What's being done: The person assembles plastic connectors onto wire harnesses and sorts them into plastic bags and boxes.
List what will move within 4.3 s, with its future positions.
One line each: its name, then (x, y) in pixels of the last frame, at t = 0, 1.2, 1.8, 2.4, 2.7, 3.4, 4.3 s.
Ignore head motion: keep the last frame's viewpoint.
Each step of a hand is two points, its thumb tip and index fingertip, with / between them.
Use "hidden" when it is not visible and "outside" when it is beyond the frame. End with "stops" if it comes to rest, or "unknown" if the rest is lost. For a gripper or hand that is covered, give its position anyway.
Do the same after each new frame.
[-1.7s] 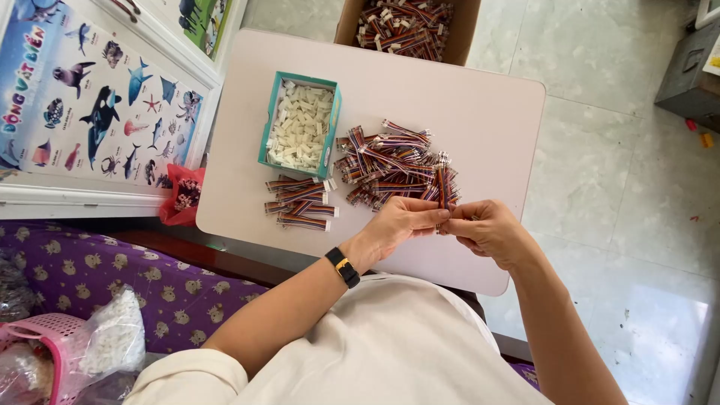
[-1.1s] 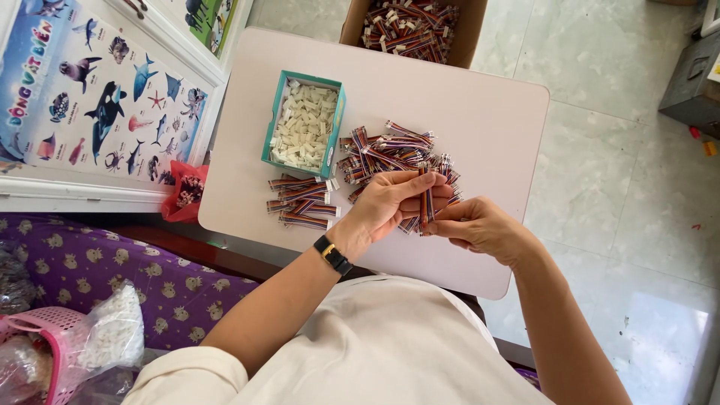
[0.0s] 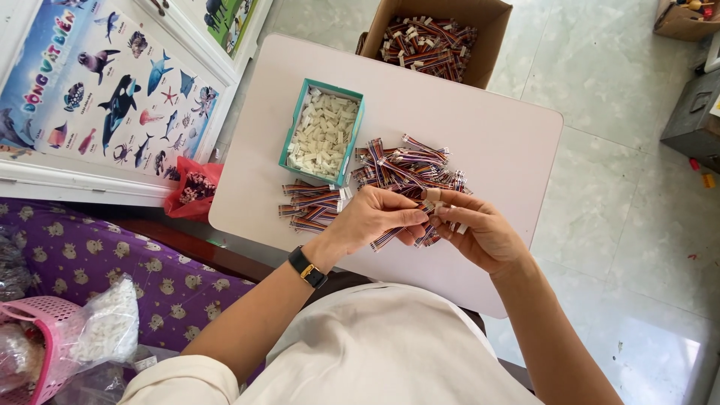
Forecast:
multicolored wire harness: (396, 228) (383, 230) (380, 227) (382, 226) (384, 225) (399, 214) (404, 205)
white plastic connector: (431, 208) (424, 216) (422, 213) (417, 212) (418, 208) (415, 207) (412, 202)
left hand: (420, 213)/(426, 216) (411, 220)/(412, 231) (410, 218)/(409, 227) (413, 218)/(411, 225) (410, 212)/(410, 224) (408, 210)/(402, 219) (404, 207)/(401, 196)
right hand: (445, 208)/(430, 193) (435, 213)/(425, 205) (432, 212)/(424, 203) (421, 212)/(417, 205) (422, 208)/(419, 200) (419, 209)/(416, 204) (418, 199)/(413, 194)

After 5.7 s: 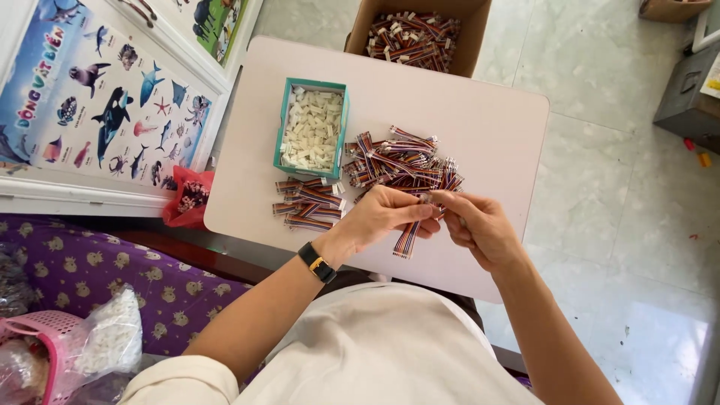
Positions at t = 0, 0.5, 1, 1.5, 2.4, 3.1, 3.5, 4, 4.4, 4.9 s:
multicolored wire harness: (411, 230) (397, 215) (397, 229) (395, 234) (384, 225) (382, 222) (385, 223) (406, 211) (404, 205) hidden
white plastic connector: hidden hidden (429, 208) (427, 224) (424, 215) (421, 213) (420, 213) (418, 209) (415, 203) hidden
handful of white plastic connectors: hidden (444, 219) (442, 231) (446, 239) (450, 233) (450, 230) (454, 232) hidden hidden hidden
left hand: (426, 208)/(437, 213) (411, 197)/(422, 203) (417, 217)/(421, 227) (417, 229)/(421, 238) (408, 218)/(408, 229) (408, 217)/(408, 225) (408, 220)/(406, 227) (403, 207)/(397, 220) (403, 203)/(397, 212) (378, 196)/(376, 187)
right hand: (446, 196)/(433, 204) (440, 203)/(426, 187) (431, 206)/(426, 206) (427, 223)/(408, 202) (432, 213)/(424, 206) (430, 211)/(421, 202) (426, 212)/(417, 205) (418, 210)/(415, 202) (415, 201)/(412, 198) (444, 190)/(435, 197)

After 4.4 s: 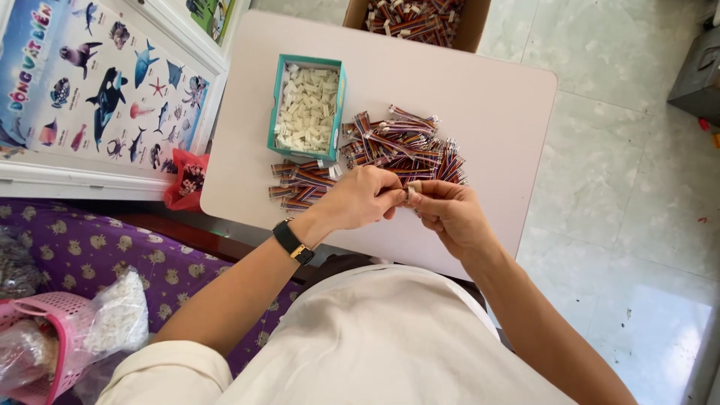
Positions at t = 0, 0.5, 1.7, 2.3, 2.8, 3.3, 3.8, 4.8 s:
multicolored wire harness: (399, 199) hidden (316, 178) stops
multicolored wire harness: hidden (409, 183) (408, 204) (402, 216) (395, 203) (392, 223) (391, 222) (378, 218)
white plastic connector: (411, 196) hidden (343, 176) (343, 176) (343, 176) (343, 176) (343, 176) hidden
left hand: (401, 196)/(396, 205) (378, 189)/(376, 180) (408, 181)/(420, 183) (424, 196)/(433, 203) (409, 179)/(417, 179) (416, 211)/(421, 216) (414, 213)/(421, 216) (410, 214)/(407, 221)
right hand: (414, 194)/(411, 191) (445, 182)/(436, 189) (414, 231)/(407, 240) (443, 174)/(432, 185) (443, 180)/(431, 182) (434, 194)/(424, 195) (425, 218)/(415, 216) (433, 204)/(423, 198)

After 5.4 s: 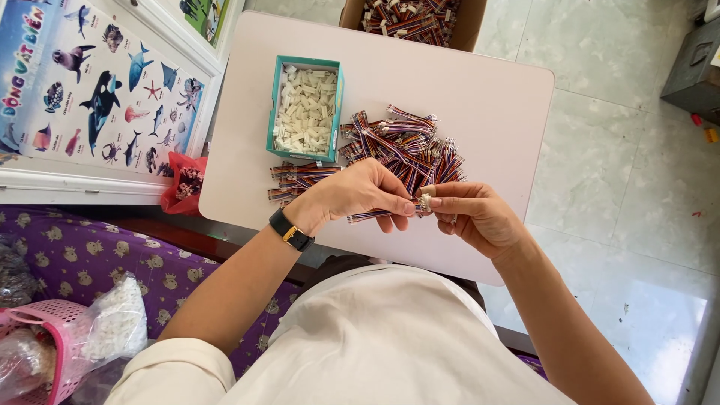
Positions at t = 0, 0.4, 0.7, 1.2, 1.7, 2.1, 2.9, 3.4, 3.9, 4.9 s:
multicolored wire harness: (380, 213) (380, 212) (378, 212) (380, 212) (380, 211) (382, 212) (399, 204) (396, 203) (404, 197) (330, 214)
handful of white plastic connectors: hidden hidden hidden hidden (453, 198) (453, 197) (445, 202) (440, 205) hidden hidden
left hand: (413, 208)/(411, 215) (413, 208)/(411, 214) (410, 210)/(412, 217) (411, 209)/(412, 216) (411, 205)/(413, 211) (413, 208)/(416, 210) (408, 198)/(403, 212) (403, 206)/(398, 217) (404, 201)/(396, 197) (425, 231)/(424, 215)
right hand: (435, 199)/(425, 193) (435, 202)/(425, 194) (438, 204)/(429, 196) (435, 204)/(427, 196) (434, 202)/(427, 196) (431, 198)/(424, 194) (421, 200)/(418, 194) (413, 209)/(410, 203) (420, 196)/(418, 190) (675, 300)/(656, 307)

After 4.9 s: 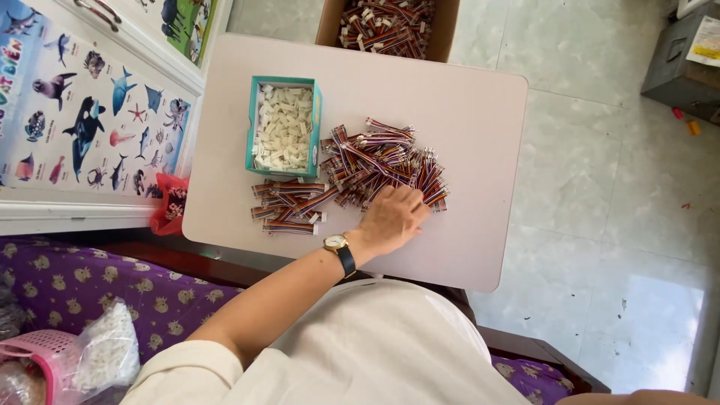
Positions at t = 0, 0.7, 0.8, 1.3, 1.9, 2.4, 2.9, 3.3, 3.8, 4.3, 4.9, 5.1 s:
multicolored wire harness: hidden (425, 206) (430, 218) (436, 205) (416, 200) (383, 212) (368, 225) (371, 238) (355, 213) (352, 208) stops
multicolored wire harness: hidden (434, 205) (428, 258) stops
white plastic connector: hidden hidden hidden hidden hidden hidden hidden (407, 226) (409, 196) (402, 194) stops
handful of white plastic connectors: hidden hidden hidden hidden hidden (434, 204) (421, 236) hidden hidden hidden hidden hidden
left hand: (418, 227)/(417, 211) (409, 197)/(413, 185) (407, 191)/(409, 182) (432, 214)/(427, 215) (417, 178)/(431, 181) (401, 187)/(412, 193) (387, 216)/(396, 222) (395, 233)/(400, 240) (395, 202)/(393, 211) (391, 198)/(389, 206) stops
right hand: (659, 300)/(639, 306) (585, 293)/(574, 304) (487, 195)/(470, 207) (438, 218)/(435, 226) (429, 217)/(421, 220) (435, 176)/(414, 172) (406, 220)/(394, 215) (410, 224)/(397, 207) (419, 193)/(409, 185) (414, 189)/(406, 183) (409, 188)/(404, 180) (408, 190)/(403, 184)

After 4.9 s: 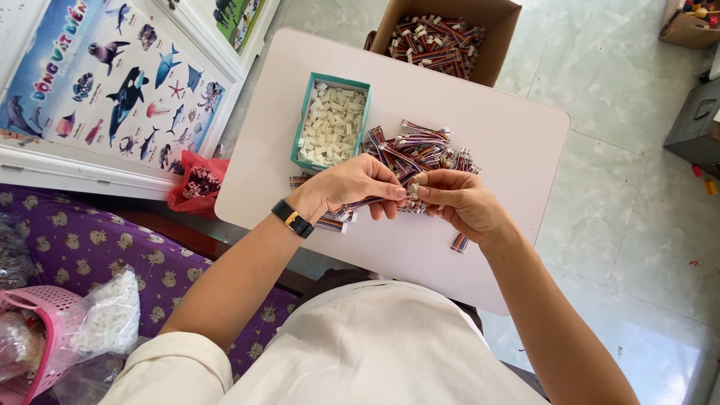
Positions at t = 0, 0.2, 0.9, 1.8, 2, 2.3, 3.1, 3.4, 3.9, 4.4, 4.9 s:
multicolored wire harness: (371, 201) (371, 203) (372, 204) (388, 201) (384, 204) (391, 197) (391, 194) (377, 199) (393, 190) (409, 185) (414, 172)
white plastic connector: (413, 191) (412, 195) (413, 196) (415, 192) (414, 196) (409, 192) (406, 192) (407, 190) (406, 192) (418, 184) (421, 174)
left hand: (404, 194)/(400, 205) (405, 198)/(399, 206) (404, 194)/(399, 205) (410, 191)/(404, 205) (406, 192)/(405, 207) (404, 194)/(401, 204) (403, 198)/(397, 206) (398, 187)/(397, 194) (396, 190)/(393, 187) (407, 192)/(404, 185) (415, 185)/(412, 179)

